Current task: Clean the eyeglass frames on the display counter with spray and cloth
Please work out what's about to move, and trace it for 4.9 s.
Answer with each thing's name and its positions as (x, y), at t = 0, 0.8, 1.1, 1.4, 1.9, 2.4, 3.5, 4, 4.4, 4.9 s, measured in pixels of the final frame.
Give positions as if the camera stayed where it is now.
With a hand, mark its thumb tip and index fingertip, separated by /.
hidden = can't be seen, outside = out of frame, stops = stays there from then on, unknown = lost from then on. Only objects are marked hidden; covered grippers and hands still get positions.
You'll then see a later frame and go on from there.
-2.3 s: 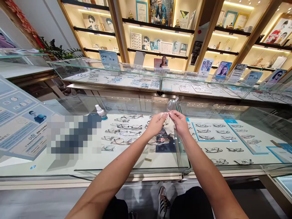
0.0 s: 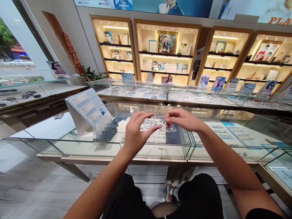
thin metal eyeglasses with pale temples: (162, 122) (169, 100) (169, 95) (166, 98) (169, 101) (169, 101) (172, 102) (171, 103) (166, 101) (165, 102)
left hand: (161, 126)/(155, 115) (167, 109)/(158, 94) (162, 104)/(152, 89) (158, 103)/(149, 89) (163, 106)/(155, 91) (164, 108)/(152, 89) (169, 109)/(161, 94) (169, 109)/(162, 93) (159, 107)/(150, 94) (158, 109)/(148, 95)
right hand: (167, 121)/(169, 125) (174, 97)/(175, 103) (198, 92)/(193, 79) (187, 104)/(186, 90) (183, 105)/(185, 91) (184, 107)/(186, 92) (183, 107)/(184, 92) (182, 107)/(182, 95) (178, 109)/(180, 94) (177, 109)/(179, 94)

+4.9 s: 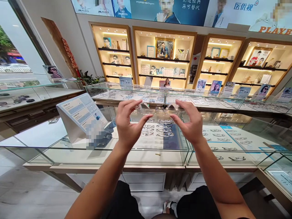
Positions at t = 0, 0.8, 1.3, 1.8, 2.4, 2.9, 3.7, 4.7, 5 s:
thin metal eyeglasses with pale temples: (159, 108) (159, 126) (160, 143) (161, 146) (160, 152) (160, 153) (156, 155) (147, 126) (147, 120)
left hand: (152, 115)/(142, 101) (152, 135)/(145, 124) (152, 147)/(147, 136) (151, 149)/(149, 138) (152, 156)/(152, 144) (152, 157)/(153, 146) (152, 159)/(152, 146) (146, 129)/(145, 133) (143, 119)/(143, 120)
right hand: (172, 115)/(174, 100) (180, 128)/(177, 121) (177, 142)/(171, 140) (176, 143)/(173, 136) (164, 152)/(162, 155) (163, 155)/(161, 155) (161, 155)/(161, 156) (173, 137)/(171, 135) (182, 137)/(183, 134)

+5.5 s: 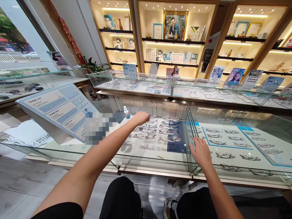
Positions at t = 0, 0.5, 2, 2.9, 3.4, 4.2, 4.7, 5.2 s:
black-rimmed eyeglasses: hidden hidden (164, 140) (163, 138) (165, 142) (168, 143) (158, 136) (156, 135)
left hand: (147, 120)/(148, 121) (148, 117)/(148, 116) (165, 143)/(163, 143) (162, 140)/(161, 140) (165, 143)/(164, 143) (167, 145)/(166, 145) (155, 136)/(155, 137) (153, 136)/(153, 136)
right hand: (191, 143)/(192, 139) (191, 143)/(192, 139) (163, 149)/(165, 146) (174, 140)/(173, 140) (183, 140)/(190, 129) (171, 143)/(170, 142) (175, 141)/(176, 144) (179, 139)/(181, 146)

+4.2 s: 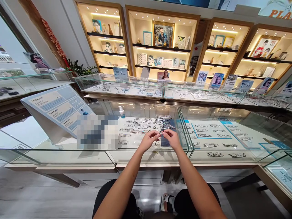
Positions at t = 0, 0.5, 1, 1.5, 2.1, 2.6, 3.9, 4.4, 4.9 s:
black-rimmed eyeglasses: (161, 134) (152, 129) (150, 128) (161, 132) (169, 140) (179, 141) (164, 152) (163, 155) (167, 153)
small spray bottle with white top: (122, 112) (122, 112) (122, 112) (122, 112) (122, 112) (120, 112) (147, 149) (151, 149) (155, 159)
left hand: (160, 135)/(159, 136) (150, 128)/(150, 130) (148, 128)/(147, 130) (159, 137)/(158, 138) (127, 114)/(126, 111) (125, 113)/(123, 112) (154, 141)/(147, 152) (159, 142)/(151, 152) (164, 154)/(154, 162)
right hand: (163, 133)/(162, 133) (167, 132)/(167, 134) (170, 130)/(172, 136) (158, 140)/(157, 136) (167, 139)/(165, 141) (178, 141)/(174, 142) (166, 153)/(162, 158) (164, 156)/(160, 161) (169, 148)/(165, 150)

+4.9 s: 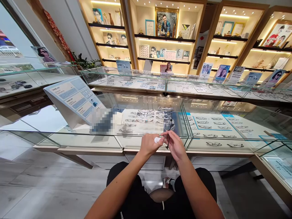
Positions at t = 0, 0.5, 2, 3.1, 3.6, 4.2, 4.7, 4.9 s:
black-rimmed eyeglasses: (167, 136) (170, 134) (170, 134) (164, 136) (162, 135) (160, 139) stops
cream cleaning cloth: (117, 118) (117, 118) (117, 121) (148, 132) (156, 126) (159, 129) (162, 131) (162, 132)
small spray bottle with white top: (156, 141) (131, 117) (129, 110) stops
left hand: (164, 137)/(156, 144) (135, 118)/(135, 117) (116, 124)/(113, 125) (149, 128)/(146, 127) (160, 128)/(156, 130) (161, 129)/(155, 129) (160, 131)/(158, 137) (160, 132)/(157, 132)
right hand: (169, 132)/(166, 134) (173, 132)/(170, 135) (172, 132)/(169, 134) (165, 135)/(162, 137) (163, 135)/(161, 139) (161, 136)/(158, 140) (159, 137)/(156, 142) (159, 137)/(156, 142)

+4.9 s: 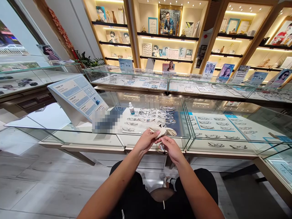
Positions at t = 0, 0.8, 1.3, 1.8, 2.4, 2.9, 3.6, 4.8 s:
black-rimmed eyeglasses: (162, 141) (161, 140) (161, 141) (161, 140) (162, 140) (165, 131) stops
cream cleaning cloth: (164, 131) (164, 131) (163, 131) (162, 131) (156, 130) (162, 143) (161, 145) (163, 147)
left hand: (162, 132)/(159, 132) (163, 131)/(160, 132) (162, 132)/(160, 133) (162, 134)/(161, 133) (152, 126)/(155, 127) (160, 136)/(166, 141) (165, 141)/(166, 139) (165, 143)/(166, 141)
right hand: (161, 137)/(158, 142) (160, 138)/(157, 142) (159, 138)/(156, 143) (163, 138)/(159, 142) (164, 139)/(161, 143) (164, 134)/(162, 135) (163, 134)/(160, 137) (164, 136)/(162, 138)

